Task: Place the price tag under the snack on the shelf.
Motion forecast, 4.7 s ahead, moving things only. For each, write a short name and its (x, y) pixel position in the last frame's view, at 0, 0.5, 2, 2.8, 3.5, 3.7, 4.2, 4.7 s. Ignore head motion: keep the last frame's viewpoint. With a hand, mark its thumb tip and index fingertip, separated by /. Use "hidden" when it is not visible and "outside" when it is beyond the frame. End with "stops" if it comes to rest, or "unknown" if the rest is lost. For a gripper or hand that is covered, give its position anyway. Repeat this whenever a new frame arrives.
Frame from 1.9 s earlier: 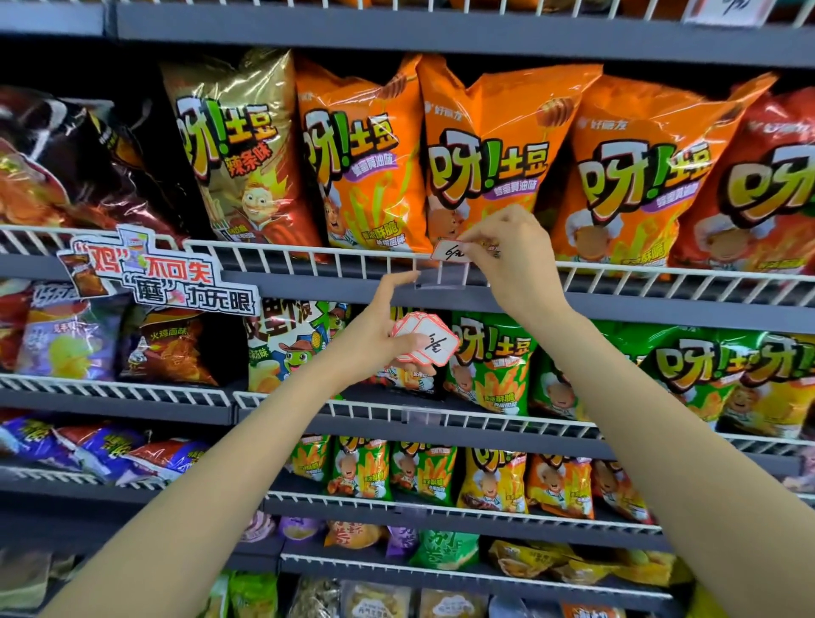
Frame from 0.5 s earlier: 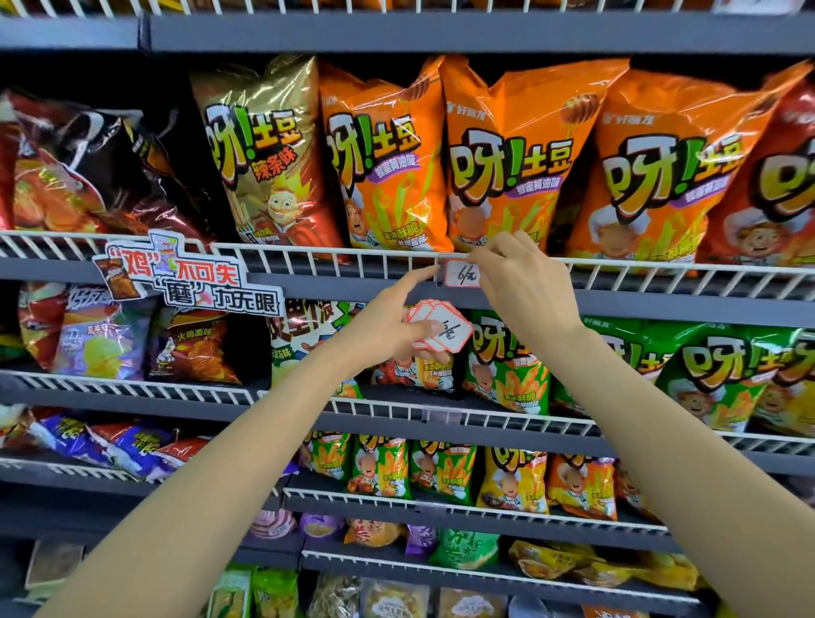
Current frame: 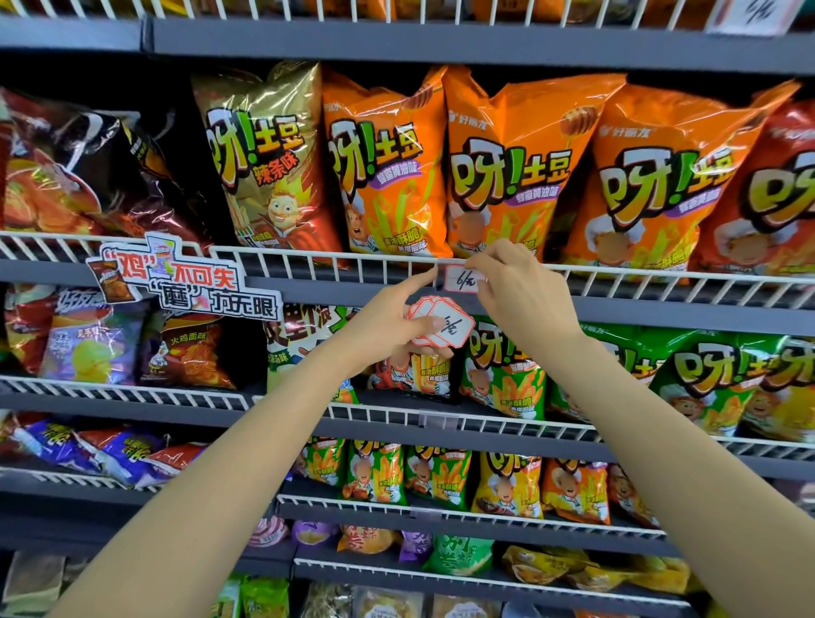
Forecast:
stack of red-bordered price tags: (441, 324) (442, 321) outside outside outside outside outside outside
6 yuan price tag: (465, 279) (460, 279) outside hidden hidden hidden hidden hidden
left hand: (444, 321)/(438, 267) (444, 318)/(438, 261) outside outside outside outside outside outside
right hand: (490, 279)/(477, 264) (481, 268)/(469, 251) outside outside outside outside outside outside

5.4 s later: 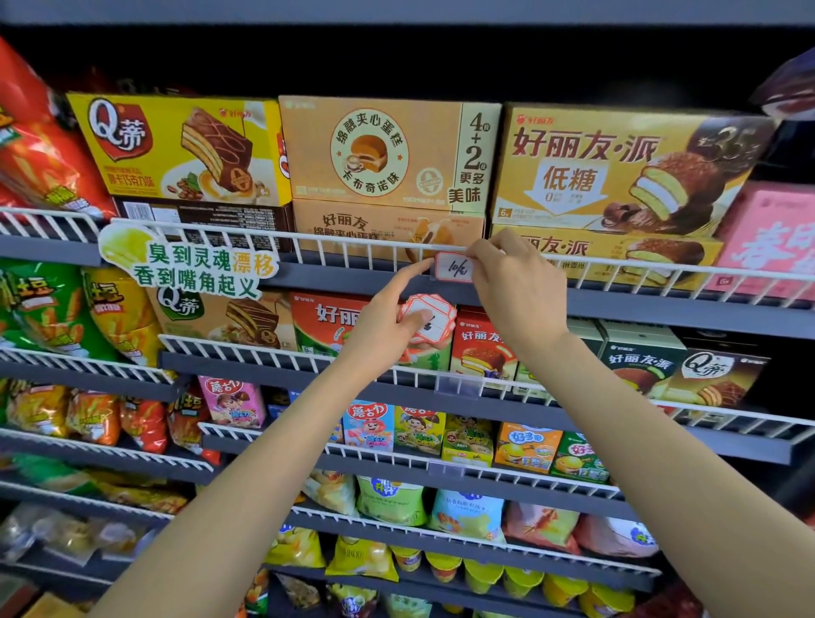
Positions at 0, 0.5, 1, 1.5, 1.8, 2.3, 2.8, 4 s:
stack of red-bordered price tags: (428, 320) (431, 311) (434, 306) (454, 319) (443, 374) (441, 404) (442, 406) (436, 432)
10 yuan price tag: hidden hidden hidden hidden hidden hidden (457, 408) (456, 370)
left hand: (428, 310)/(432, 256) (433, 303)/(431, 247) (434, 293)/(432, 241) (452, 310)/(458, 297) (444, 368)/(453, 358) (440, 396)/(448, 391) (445, 399)/(450, 395) (439, 420)/(433, 377)
right hand: (492, 272)/(483, 266) (470, 258)/(478, 263) (475, 282)/(478, 270) (468, 310)/(469, 302) (455, 365)/(462, 360) (465, 393)/(466, 378) (478, 398)/(476, 388) (478, 363)/(471, 365)

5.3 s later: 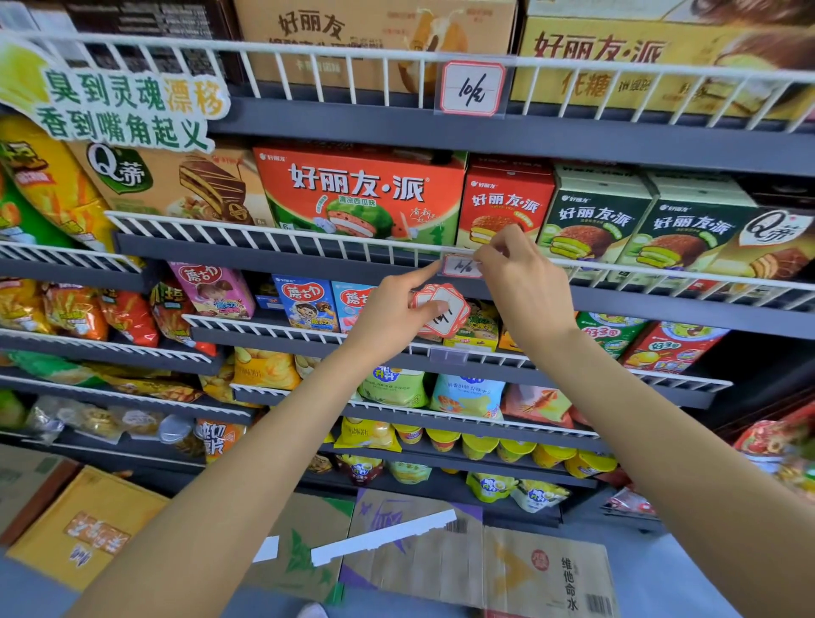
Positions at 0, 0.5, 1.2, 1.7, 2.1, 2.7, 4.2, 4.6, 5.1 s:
stack of red-bordered price tags: (439, 311) (443, 294) (436, 269) (333, 253) outside outside outside outside outside
left hand: (444, 297)/(439, 250) (449, 284)/(440, 251) (438, 258)/(434, 247) (329, 236)/(333, 224) outside outside outside outside outside
right hand: (513, 294)/(497, 272) (495, 301)/(493, 278) (494, 276)/(484, 251) (350, 245)/(360, 250) (16, 244)/(8, 255) outside outside outside outside

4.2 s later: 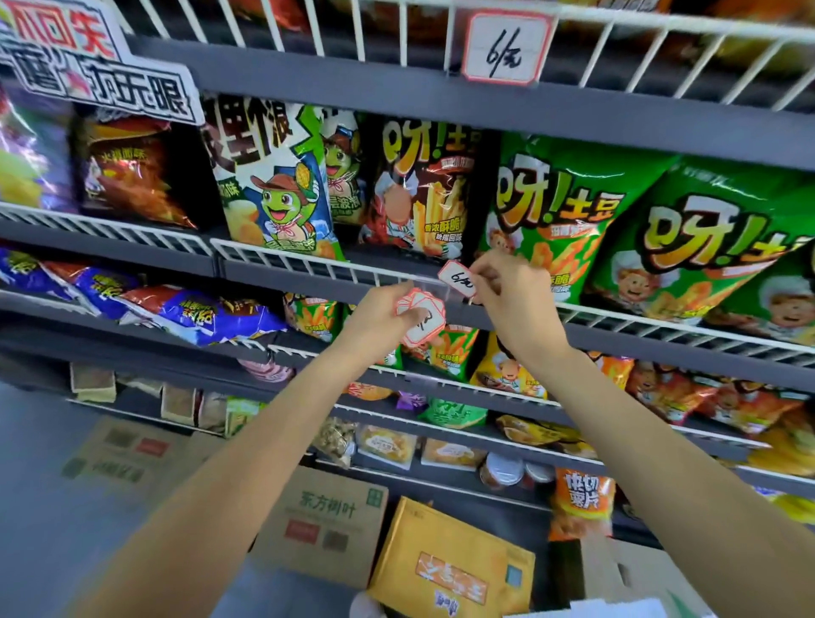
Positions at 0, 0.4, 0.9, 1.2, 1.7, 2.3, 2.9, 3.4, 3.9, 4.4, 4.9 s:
stack of red-bordered price tags: (420, 317) (414, 329) (402, 331) (402, 333) (402, 329) (411, 320) (408, 304) (301, 313) outside outside outside
6 yuan price tag: (460, 278) (446, 282) (433, 292) (433, 296) (432, 296) (431, 294) hidden hidden (202, 347) hidden hidden
left hand: (425, 307)/(412, 276) (417, 320)/(416, 284) (403, 323)/(415, 291) (405, 326)/(416, 291) (404, 319)/(414, 284) (415, 314)/(416, 277) (415, 300)/(404, 302) (293, 292)/(314, 279) outside outside outside
right hand: (480, 271)/(473, 274) (468, 275)/(462, 273) (474, 315)/(460, 300) (470, 319)/(459, 306) (491, 327)/(469, 309) (489, 322)/(465, 292) (442, 298)/(437, 291) (322, 305)/(339, 310) outside outside outside

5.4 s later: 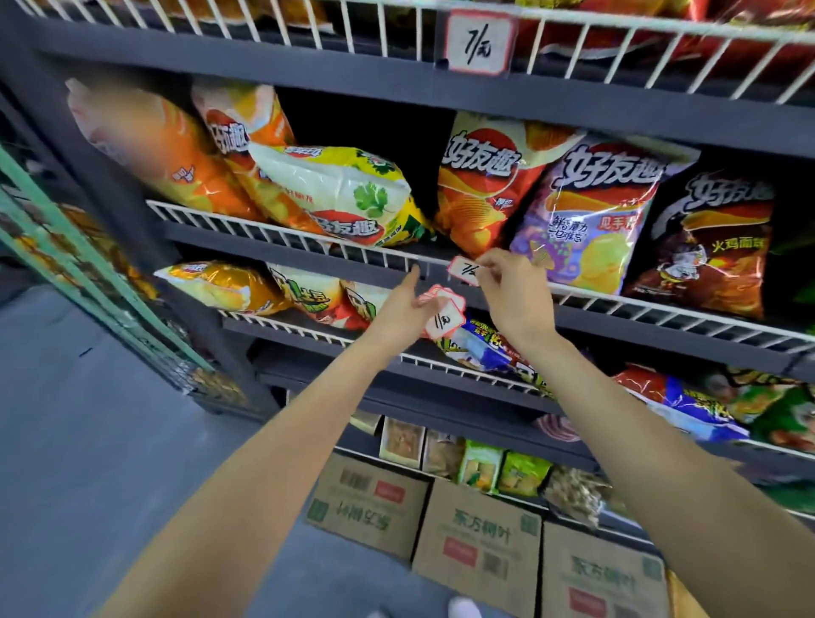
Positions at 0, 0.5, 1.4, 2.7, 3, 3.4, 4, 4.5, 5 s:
stack of red-bordered price tags: (442, 313) (429, 317) (412, 322) (408, 316) (407, 314) (409, 314) (408, 304) (418, 325) (365, 379)
7 yuan price tag: (466, 270) (465, 259) (438, 269) (439, 273) stops
left hand: (441, 296)/(412, 265) (420, 303)/(412, 263) (408, 308)/(415, 267) (409, 298)/(417, 263) (409, 297)/(418, 262) (409, 294)/(417, 260) (411, 285)/(416, 266) (413, 306)/(429, 303) (363, 374)/(370, 364)
right hand: (486, 266)/(473, 262) (484, 256)/(472, 245) (470, 291)/(455, 274) (461, 298)/(450, 279) (474, 307)/(456, 279) (468, 301)/(460, 288) (444, 295)/(449, 260) (422, 329)/(436, 322) (407, 375)/(400, 364)

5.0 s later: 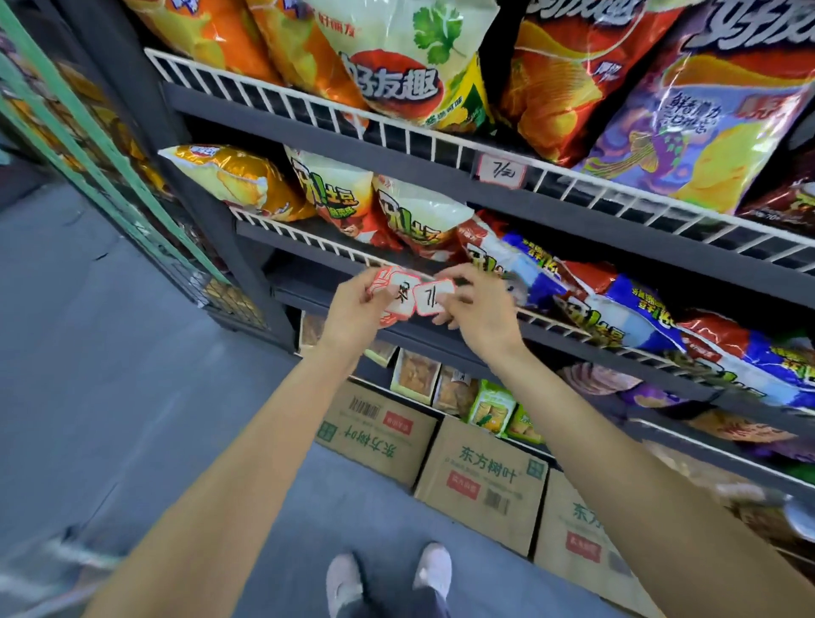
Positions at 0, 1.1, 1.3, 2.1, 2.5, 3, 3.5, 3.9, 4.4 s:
stack of red-bordered price tags: (396, 293) (394, 301) (387, 301) (386, 301) (387, 301) (388, 301) (388, 300) (394, 291) (473, 349)
7 yuan price tag: (433, 297) (426, 274) (414, 273) (407, 277) (410, 282) (409, 281) (409, 280) (413, 281) (419, 294)
left hand: (394, 287)/(404, 276) (388, 295)/(395, 275) (376, 295)/(394, 277) (376, 293)/(394, 275) (378, 293)/(394, 275) (379, 294)/(395, 276) (378, 291)/(397, 271) (391, 285)/(394, 272) (478, 341)/(477, 338)
right hand: (444, 294)/(437, 281) (438, 272)/(433, 271) (426, 270)/(422, 262) (431, 281)/(422, 271) (435, 291)/(428, 287) (437, 298)/(425, 289) (437, 306)/(429, 300) (423, 304)/(423, 282) (478, 352)/(484, 355)

